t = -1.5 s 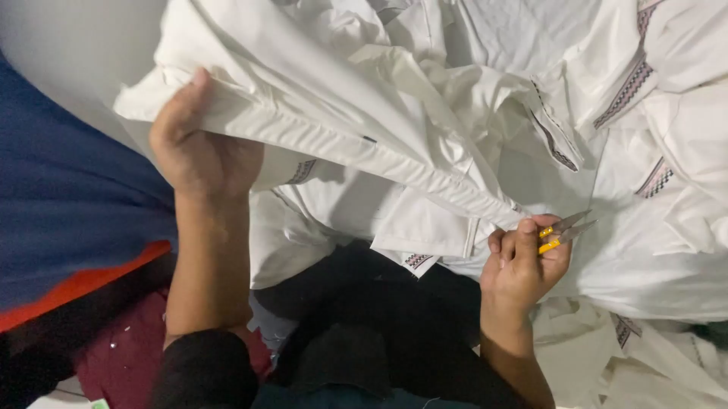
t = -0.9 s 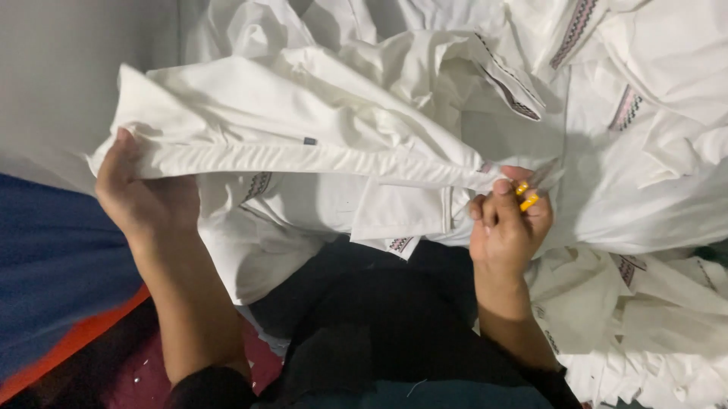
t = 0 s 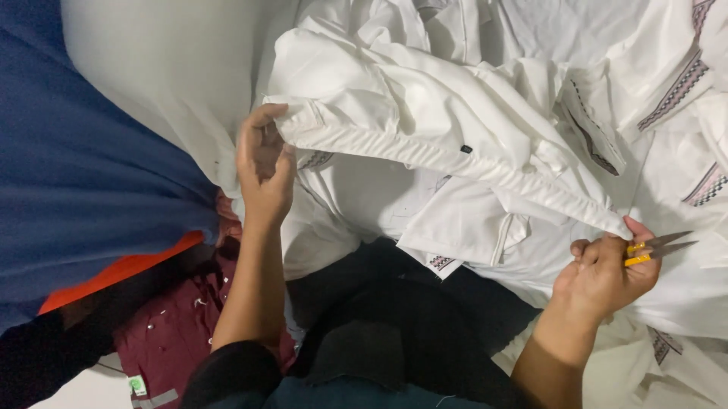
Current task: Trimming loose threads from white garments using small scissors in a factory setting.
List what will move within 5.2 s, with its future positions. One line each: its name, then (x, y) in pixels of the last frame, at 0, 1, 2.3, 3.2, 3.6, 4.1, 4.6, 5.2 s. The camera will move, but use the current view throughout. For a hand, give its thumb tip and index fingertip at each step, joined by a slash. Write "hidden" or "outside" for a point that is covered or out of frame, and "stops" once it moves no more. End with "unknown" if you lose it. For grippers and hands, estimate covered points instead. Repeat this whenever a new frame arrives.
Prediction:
yellow-handled thread snips: (651, 250) (657, 244) (631, 227) (468, 244) (451, 229) (451, 223) (525, 237) (485, 235)
white garment with embroidered trim: (427, 108) (431, 128) (440, 125) (436, 130) (433, 129) (431, 130) (433, 129) (435, 140)
left hand: (288, 143)/(281, 113) (265, 94)/(268, 114) (433, 177)/(426, 178) (417, 193)/(417, 199) (417, 195)/(418, 202) (418, 196)/(419, 203) (421, 237)/(419, 225) (454, 217)/(443, 210)
right hand: (604, 243)/(624, 224) (631, 241)/(627, 242) (606, 210)/(610, 222) (477, 242)/(449, 240) (462, 223)/(438, 230) (458, 218)/(438, 228) (534, 234)/(511, 221) (454, 224)/(473, 215)

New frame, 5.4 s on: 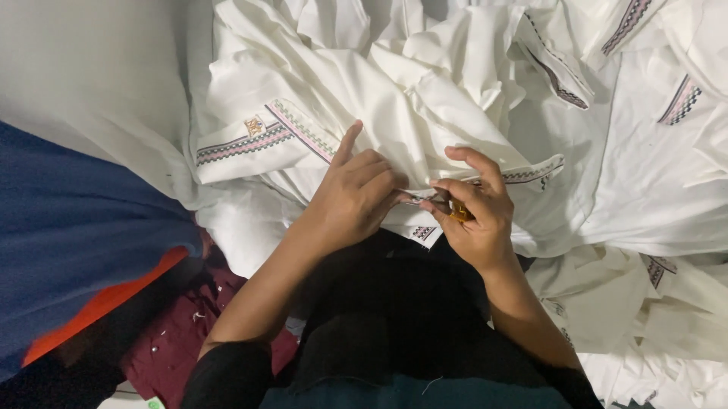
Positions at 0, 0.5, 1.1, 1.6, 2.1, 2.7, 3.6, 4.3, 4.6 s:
yellow-handled thread snips: (453, 207) (448, 201) (466, 191) (495, 193) (571, 178) (555, 171) (391, 210) (393, 131) (355, 126)
white garment with embroidered trim: (381, 108) (375, 108) (366, 97) (363, 86) (390, 81) (380, 67) (366, 76) (358, 70) (353, 67)
left hand: (416, 195)/(403, 185) (420, 200)/(403, 181) (332, 160)/(319, 158) (276, 115)/(285, 116) (299, 32)/(300, 43) (295, 29)/(313, 37) (313, 112)/(305, 25) (339, 126)/(326, 101) (349, 127)/(336, 102)
right hand: (421, 197)/(436, 185) (417, 191)/(433, 188) (444, 179)/(458, 176) (462, 184)/(482, 181) (543, 168)/(563, 165) (557, 134)/(553, 139) (388, 205)/(381, 199) (374, 131)/(387, 112) (345, 137)/(361, 104)

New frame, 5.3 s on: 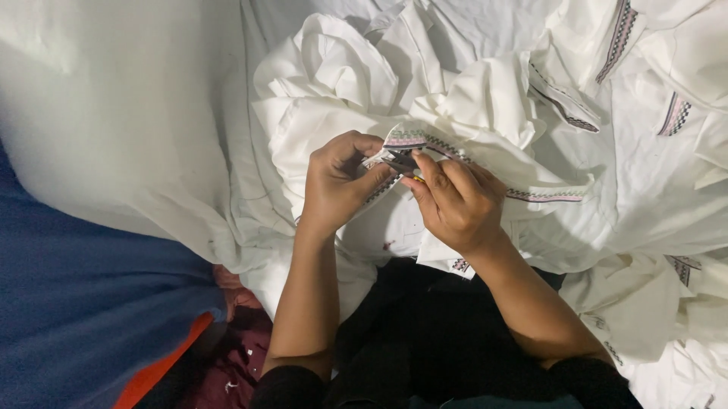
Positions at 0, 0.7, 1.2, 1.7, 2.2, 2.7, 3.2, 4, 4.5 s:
yellow-handled thread snips: (408, 167) (404, 166) (404, 166) (404, 164) (406, 162) (403, 158) (404, 157) (409, 194) (404, 190)
left hand: (397, 167)/(387, 150) (396, 165)/(387, 149) (396, 166)/(387, 151) (393, 164)/(389, 149) (384, 158)/(385, 148) (388, 160)/(388, 148) (390, 162)/(387, 151) (387, 160)/(385, 153) (384, 162)/(384, 151)
right hand: (409, 178)/(416, 152) (404, 176)/(412, 151) (403, 176)/(410, 150) (403, 173)/(410, 150) (405, 173)/(413, 146) (403, 170)/(410, 146) (405, 168)/(410, 147) (417, 182)/(394, 195) (412, 173)/(389, 192)

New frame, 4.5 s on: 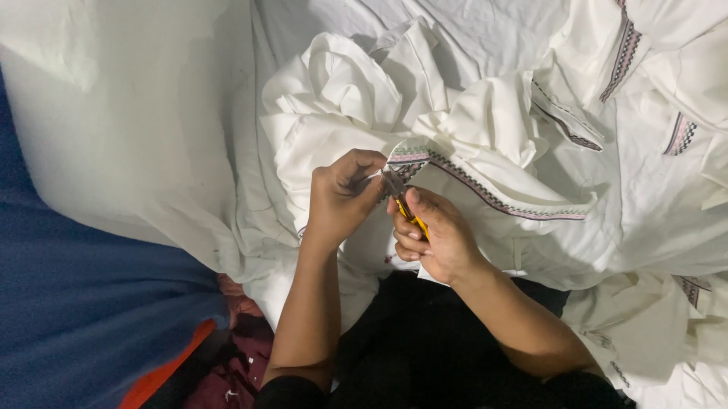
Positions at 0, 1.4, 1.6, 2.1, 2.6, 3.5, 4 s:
yellow-handled thread snips: (405, 206) (406, 203) (406, 202) (406, 204) (406, 197) (417, 186) (412, 198)
left hand: (385, 178)/(386, 168) (385, 176)/(390, 162) (385, 176)/(389, 162) (388, 177)/(394, 163) (388, 171)/(394, 159) (387, 156)/(383, 154) (386, 169)/(385, 167)
right hand: (413, 190)/(390, 207) (412, 189)/(393, 203) (412, 188)/(394, 202) (411, 187)/(393, 201) (410, 184)/(393, 197) (422, 176)/(401, 185) (421, 202)/(402, 205)

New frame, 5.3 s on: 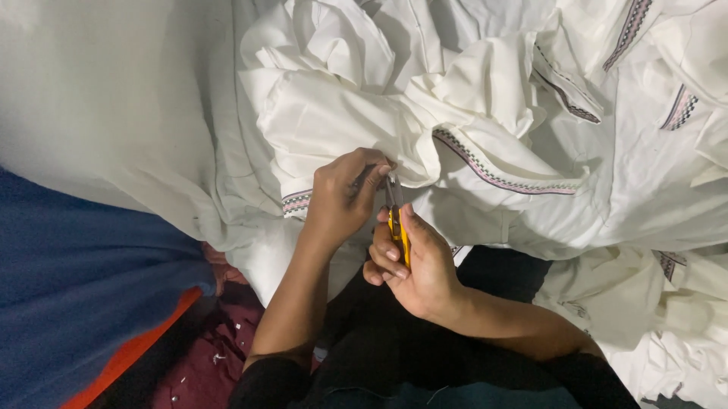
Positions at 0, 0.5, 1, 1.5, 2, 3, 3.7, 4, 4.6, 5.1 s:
yellow-handled thread snips: (397, 223) (403, 219) (423, 212) (447, 206) (493, 174) (521, 181) (475, 243) (473, 240) (461, 246) (460, 247)
white garment with embroidered trim: (392, 114) (397, 116) (401, 117) (407, 111) (429, 124) (439, 139) (427, 137) (419, 138) (413, 140) (422, 140)
left hand: (386, 163)/(386, 169) (393, 166)/(391, 173) (383, 178)/(385, 182) (388, 185)/(383, 183) (442, 202)/(436, 207) (477, 214)/(477, 217) (453, 197)/(470, 197) (438, 216)/(455, 196) (436, 206)/(439, 206) (448, 207)/(451, 205)
right hand: (411, 208)/(380, 216) (412, 204)/(389, 211) (432, 198)/(409, 207) (459, 198)/(429, 200) (464, 198)/(470, 176) (491, 200)/(497, 181) (483, 234)/(457, 235) (481, 232)/(454, 233) (469, 238)/(443, 241) (466, 240)/(442, 243)

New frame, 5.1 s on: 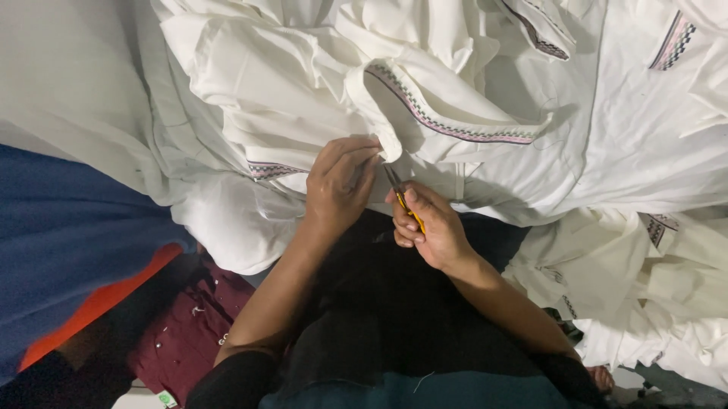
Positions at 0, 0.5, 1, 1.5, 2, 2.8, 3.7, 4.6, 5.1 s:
yellow-handled thread snips: (405, 200) (402, 193) (403, 193) (403, 192) (404, 191) (404, 189) (403, 188) (449, 160) (628, 161)
white garment with embroidered trim: (345, 75) (342, 76) (341, 76) (341, 76) (342, 76) (341, 76) (342, 76) (346, 87) (419, 75)
left hand: (379, 153)/(380, 151) (379, 151)/(382, 148) (378, 150)/(382, 149) (379, 151)/(381, 150) (380, 151)/(382, 150) (379, 151)/(383, 150) (379, 152)/(382, 151) (392, 188)/(392, 187) (277, 132)/(282, 135)
right hand: (410, 193)/(387, 196) (407, 187)/(388, 193) (408, 191)/(389, 195) (408, 190)/(390, 195) (408, 191)/(391, 196) (409, 188)/(392, 195) (409, 189)/(393, 194) (427, 153)/(439, 154) (610, 144)/(609, 153)

